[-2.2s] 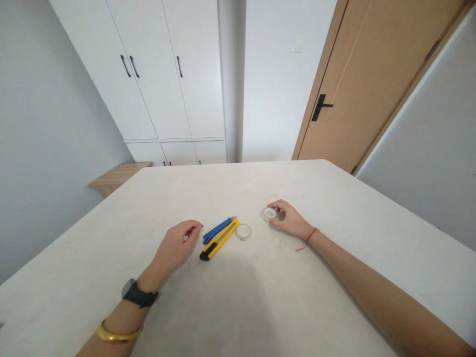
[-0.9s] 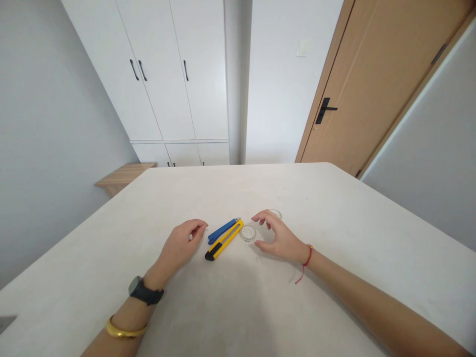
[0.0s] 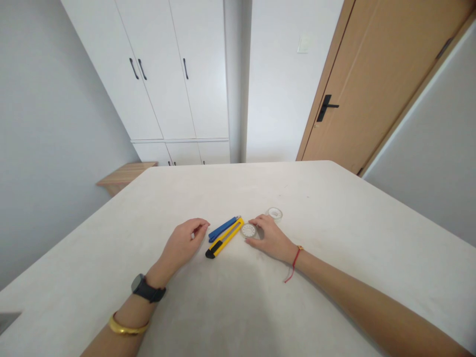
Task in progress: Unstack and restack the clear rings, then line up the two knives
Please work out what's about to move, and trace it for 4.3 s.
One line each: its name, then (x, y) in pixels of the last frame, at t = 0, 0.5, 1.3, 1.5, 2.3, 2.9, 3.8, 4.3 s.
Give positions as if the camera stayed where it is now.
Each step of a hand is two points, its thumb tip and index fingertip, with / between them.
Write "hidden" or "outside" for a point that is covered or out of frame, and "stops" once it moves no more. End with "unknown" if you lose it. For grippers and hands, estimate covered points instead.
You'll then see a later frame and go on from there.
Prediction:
clear tape ring: (248, 230) (255, 219) (275, 210) stops
yellow utility knife: (225, 239) (225, 239) (225, 239) (225, 239) (225, 239) (225, 239) (225, 238) (233, 244)
left hand: (206, 226)/(209, 228) (206, 226)/(209, 230) (207, 227)/(209, 230) (207, 227)/(209, 230) (207, 227)/(208, 230) (208, 228)/(209, 231) (205, 233)/(219, 229) (209, 238)/(225, 232)
right hand: (247, 240)/(247, 225) (255, 228)/(253, 214) (275, 216)/(273, 206) (275, 217)/(272, 206) (275, 219)/(273, 206) (276, 220)/(273, 206) (231, 275)/(224, 241) (228, 286)/(222, 252)

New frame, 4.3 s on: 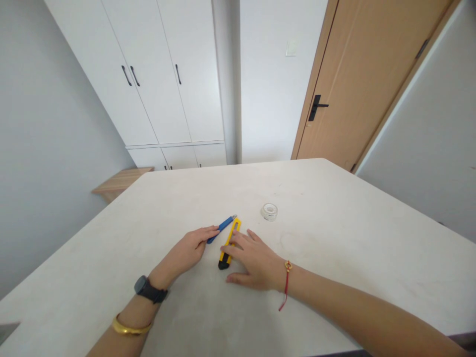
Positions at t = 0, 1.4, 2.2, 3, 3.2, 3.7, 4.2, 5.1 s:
blue utility knife: (222, 227) (272, 252) (277, 252) (266, 250) (265, 252) (277, 253) stops
yellow utility knife: (231, 243) (286, 250) stops
left hand: (207, 239)/(222, 232) (281, 273)/(284, 270) (280, 273)/(286, 268) (272, 279)/(275, 275) (272, 280)/(276, 273) (277, 279)/(285, 273) (279, 282)/(285, 274) (278, 278)/(283, 264)
right hand: (227, 284)/(220, 251) (298, 280)/(282, 255) (297, 279)/(282, 253) (297, 281)/(284, 257) (297, 282)/(284, 257) (296, 282)/(284, 251) (296, 282)/(284, 252) (296, 276)/(285, 242)

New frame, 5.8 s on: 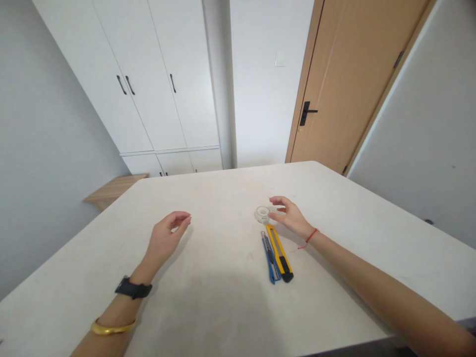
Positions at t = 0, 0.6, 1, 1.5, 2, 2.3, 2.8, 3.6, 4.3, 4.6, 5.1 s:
clear tape ring: (261, 216) (262, 215) (261, 216) (273, 200) (276, 194) stops
clear tape ring: (263, 211) (263, 211) (263, 211) (276, 195) (278, 191) stops
left hand: (190, 219)/(189, 218) (184, 222)/(182, 223) (185, 224)/(184, 224) (186, 223)/(185, 225) (188, 224)/(186, 225) stops
right hand: (268, 213)/(270, 202) (263, 221)/(264, 207) (263, 223)/(262, 210) (274, 204)/(274, 196) (276, 198)/(277, 191) stops

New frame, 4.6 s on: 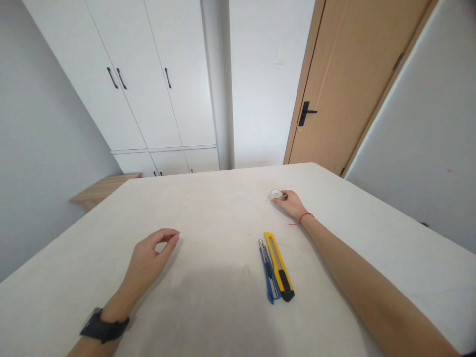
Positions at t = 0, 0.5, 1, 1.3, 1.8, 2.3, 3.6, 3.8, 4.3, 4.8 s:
blue utility knife: (269, 271) (269, 271) (269, 271) (266, 264) (270, 259) (285, 226) stops
yellow utility knife: (278, 267) (278, 267) (278, 267) (275, 255) (276, 250) (288, 219) (292, 223) (292, 222) (292, 222) (287, 216)
right hand: (273, 200)/(276, 196) (273, 199)/(276, 196) (275, 214)/(275, 200) (280, 323)/(260, 277) (281, 298)/(262, 278) (288, 247)/(276, 234) (294, 240)/(285, 218) (293, 239)/(284, 221) (293, 238)/(284, 221) (292, 245)/(280, 227)

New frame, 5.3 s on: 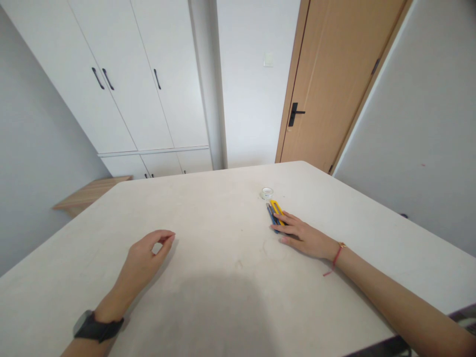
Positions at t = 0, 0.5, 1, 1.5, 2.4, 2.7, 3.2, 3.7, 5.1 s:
left hand: (173, 238)/(173, 238) (173, 236)/(173, 237) (178, 235)/(176, 240) (168, 232)/(164, 248) (168, 234)/(166, 248) (169, 234)/(169, 244) (171, 235)/(170, 246) (171, 237)/(164, 254) (173, 234)/(169, 249)
right hand: (281, 240)/(270, 227) (278, 227)/(272, 218) (263, 220)/(266, 227) (264, 223)/(269, 229) (264, 224)/(269, 231) (263, 225)/(269, 232) (263, 226)/(268, 233) (264, 226)/(268, 232) (269, 216)/(275, 222)

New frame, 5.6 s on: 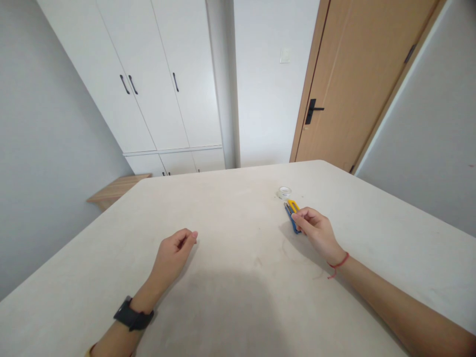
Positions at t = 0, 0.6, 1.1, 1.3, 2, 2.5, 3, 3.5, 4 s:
clear tape ring: (283, 194) (283, 194) (283, 194) (282, 193) (259, 207) (267, 207) (194, 215) (181, 220) (181, 220)
clear tape ring: (285, 190) (285, 190) (285, 190) (282, 189) (260, 203) (267, 204) (194, 211) (180, 216) (180, 216)
blue utility knife: (292, 218) (292, 218) (292, 218) (292, 218) (292, 218) (301, 227) (300, 224) (279, 232) (269, 237)
yellow utility knife: (295, 208) (295, 208) (295, 208) (295, 208) (295, 208) (294, 213) (295, 213) (282, 222) (277, 240)
left hand: (196, 233)/(192, 247) (196, 231)/(193, 238) (185, 226)/(184, 225) (184, 226)/(182, 222) (224, 232)/(223, 221) (269, 212)/(262, 197) (202, 217)/(200, 205) (198, 219)/(186, 201) (295, 262)/(282, 232)
right hand: (292, 214)/(297, 221) (298, 206)/(302, 214) (282, 195)/(285, 184) (277, 197)/(281, 185) (259, 211)/(258, 198) (285, 214)/(289, 202) (285, 223)/(288, 211) (275, 229)/(278, 225) (288, 213)/(284, 206)

